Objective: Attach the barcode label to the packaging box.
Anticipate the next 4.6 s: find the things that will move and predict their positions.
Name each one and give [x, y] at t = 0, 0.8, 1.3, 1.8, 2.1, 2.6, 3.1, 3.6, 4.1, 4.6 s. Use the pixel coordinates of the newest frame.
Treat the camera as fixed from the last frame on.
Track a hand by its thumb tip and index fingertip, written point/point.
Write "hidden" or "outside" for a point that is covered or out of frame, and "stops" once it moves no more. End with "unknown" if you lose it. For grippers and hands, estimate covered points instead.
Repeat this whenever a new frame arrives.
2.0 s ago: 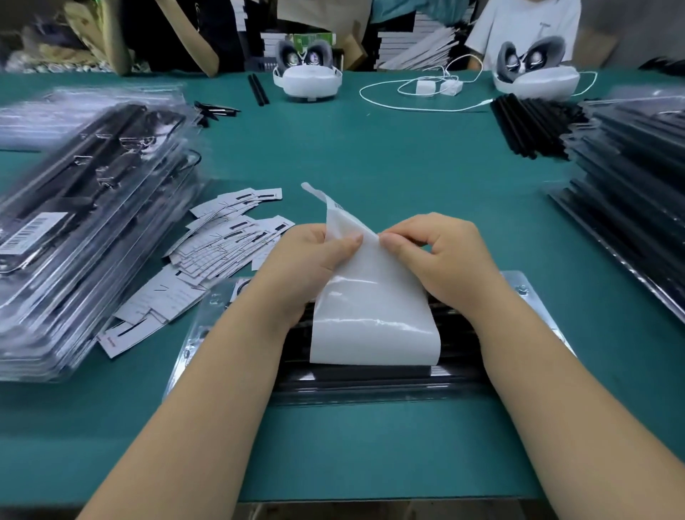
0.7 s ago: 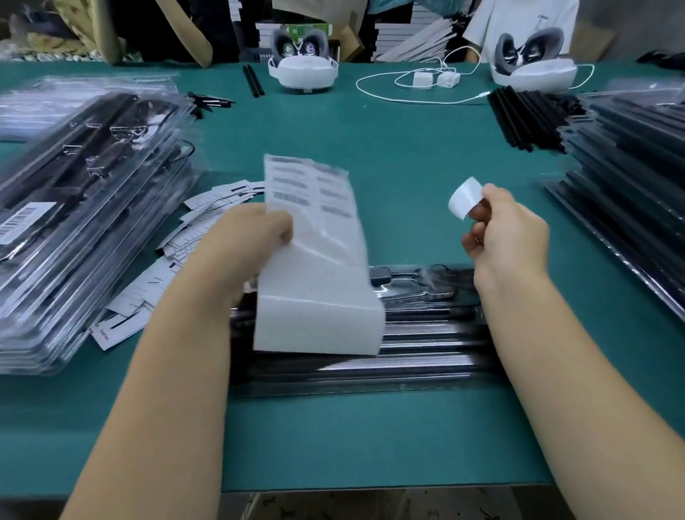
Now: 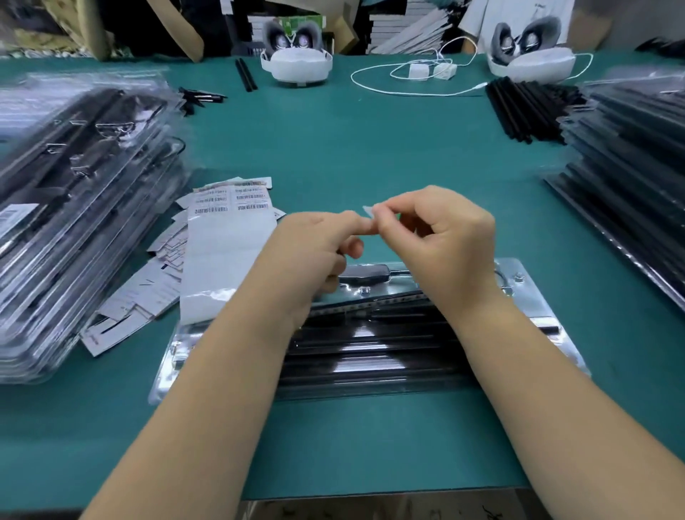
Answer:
small white barcode label: [369, 212] [440, 228] [485, 273] [498, 287] [489, 290] [475, 284] [486, 278] stops
clear blister pack with black parts: [369, 330] [369, 330] [369, 330] [369, 330] [369, 330] [369, 330] [369, 330] [394, 338] [400, 328] [400, 348]
left hand: [373, 223]/[376, 245] [361, 236]/[369, 254] [451, 317]/[446, 242] [450, 318]/[450, 258] [453, 320]/[448, 268] [439, 308]/[429, 272] [434, 307]/[411, 254] [381, 302]/[338, 271] [380, 258]/[331, 254] [393, 254]/[345, 251]
right hand: [386, 198]/[385, 214] [432, 201]/[438, 218] [464, 240]/[481, 265] [471, 246]/[499, 277] [461, 248]/[476, 268] [428, 263]/[433, 254] [468, 253]/[445, 239] [489, 240]/[513, 228] [506, 222]/[529, 209] [440, 216]/[496, 238]

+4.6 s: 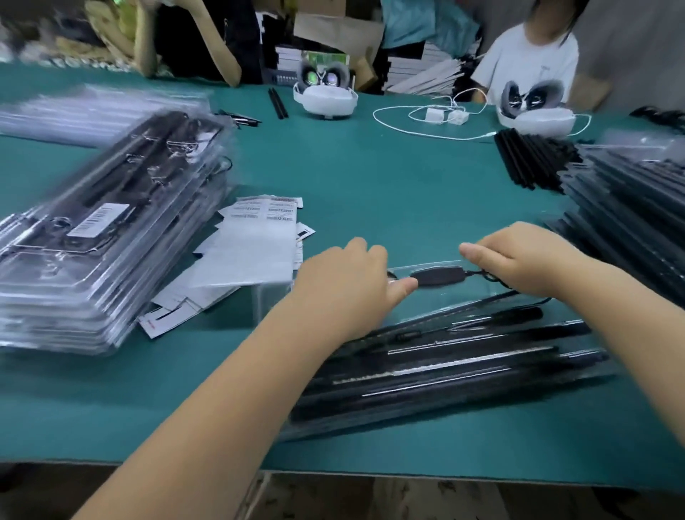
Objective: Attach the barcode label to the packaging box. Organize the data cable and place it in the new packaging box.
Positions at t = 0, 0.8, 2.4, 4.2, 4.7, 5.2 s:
clear blister pack with black parts: [433, 341] [301, 278] [92, 176] [171, 146] stops
clear blister pack with black parts: hidden hidden hidden hidden outside [639, 251]
left hand: [417, 274]/[372, 267] [178, 157]/[173, 135] outside unknown
right hand: [457, 245]/[503, 269] [326, 146]/[387, 190] [95, 182]/[162, 171] unknown

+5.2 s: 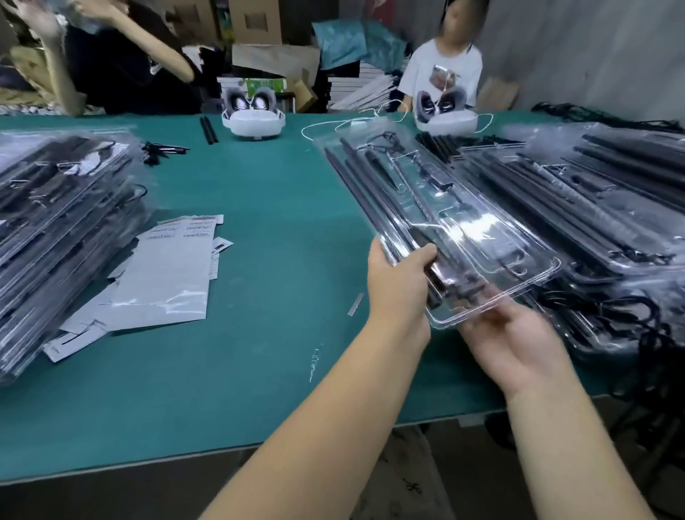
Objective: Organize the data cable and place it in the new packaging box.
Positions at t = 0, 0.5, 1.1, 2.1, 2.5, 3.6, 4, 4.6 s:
clear blister pack with black parts: [433, 220] [521, 221] [414, 215] [266, 263] [258, 266] stops
black coiled USB cable: [599, 308] outside [640, 312] [354, 307] [338, 313] [387, 227] [373, 228] [300, 248]
left hand: [437, 251]/[419, 228] [495, 250]/[466, 232] [403, 230]/[398, 228] [290, 272]/[288, 244] [319, 312]/[317, 275] [343, 280]/[342, 266] [323, 247]/[322, 255] [297, 214]/[300, 232]
right hand: [483, 301]/[470, 282] outside [603, 273]/[632, 291] [375, 267]/[367, 275] [341, 280]/[348, 294] [414, 189]/[405, 221] [411, 191]/[388, 227] [302, 246]/[308, 259]

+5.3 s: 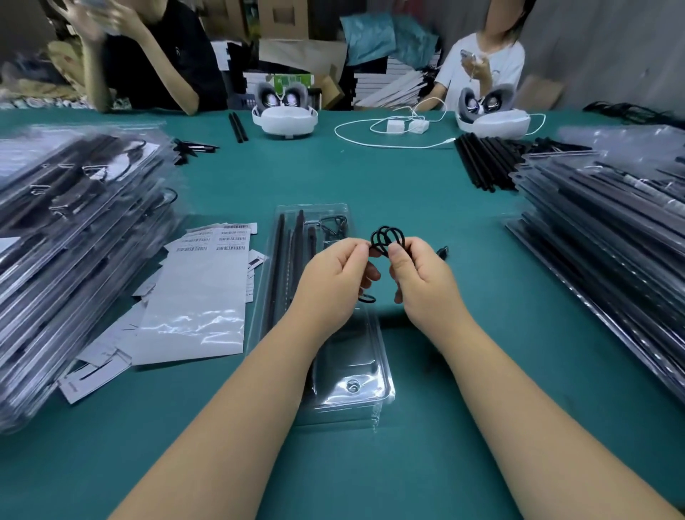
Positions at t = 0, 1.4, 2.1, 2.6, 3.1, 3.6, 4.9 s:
black coiled USB cable: [387, 244] [363, 266] [334, 245] [367, 258] [375, 270] [354, 259] [372, 274]
left hand: [360, 244]/[382, 254] [367, 240]/[393, 253] [349, 231]/[357, 246] [397, 284]/[399, 268] [409, 267]/[385, 293] [385, 257]/[366, 291] [394, 289]/[360, 292]
right hand: [391, 242]/[385, 261] [352, 283]/[347, 276] [387, 273]/[388, 274] [394, 263]/[405, 275] [420, 244]/[423, 222] [396, 248]/[392, 233] [354, 289]/[364, 255]

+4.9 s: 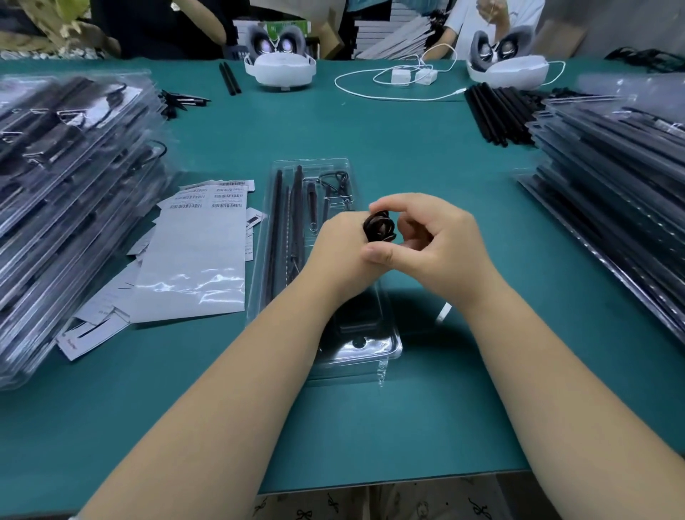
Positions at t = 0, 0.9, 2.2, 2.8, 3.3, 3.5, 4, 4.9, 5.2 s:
black coiled USB cable: [379, 227] [391, 231] [420, 238] [414, 244] [410, 259] [428, 267] [430, 292] [425, 294] [417, 300]
left hand: [401, 246]/[365, 248] [386, 247]/[395, 252] [417, 240]/[403, 250] [417, 242]/[399, 246] [420, 255]/[414, 239] [423, 324]/[380, 241] [398, 355]/[373, 277] [395, 339]/[376, 311] [407, 362]/[395, 324]
right hand: [360, 242]/[371, 206] [361, 208]/[387, 214] [442, 207]/[420, 206] [404, 232]/[404, 223] [443, 244]/[451, 259] [427, 275]/[454, 291] [407, 285]/[411, 305] [399, 277]/[400, 296] [393, 283]/[392, 302]

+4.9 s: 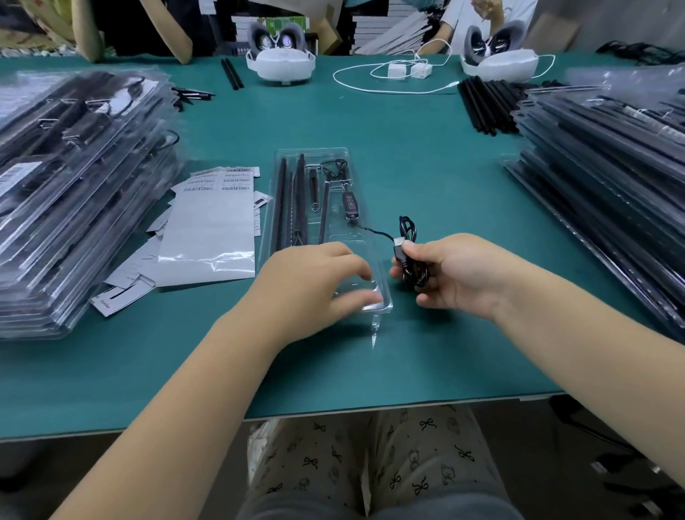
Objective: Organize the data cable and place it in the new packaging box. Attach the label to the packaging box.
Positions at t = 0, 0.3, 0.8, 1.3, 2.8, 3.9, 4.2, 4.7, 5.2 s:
white barcode sticker backing sheet: [210, 227] [210, 227] [210, 227] [210, 227] [210, 227] [210, 227] [210, 227] [216, 220] [237, 215]
clear blister pack with black parts: [322, 231] [322, 231] [322, 230] [318, 233] [307, 229] stops
black coiled USB cable: [412, 255] [406, 260] [409, 261] [390, 263] [351, 246] [344, 261] stops
left hand: [387, 293]/[371, 274] [397, 314]/[388, 285] [387, 279]/[362, 277] [317, 238]/[326, 257] [355, 258]/[354, 272] [363, 294]/[354, 239] [366, 312]/[355, 246] [215, 240]/[175, 236] [175, 242]/[165, 246]
right hand: [391, 244]/[392, 260] [386, 250]/[385, 266] [389, 251]/[388, 265] [366, 261]/[378, 275] [355, 248]/[364, 268] [376, 279]/[358, 266] [374, 285]/[360, 259] [357, 315]/[362, 265] [357, 315]/[362, 266]

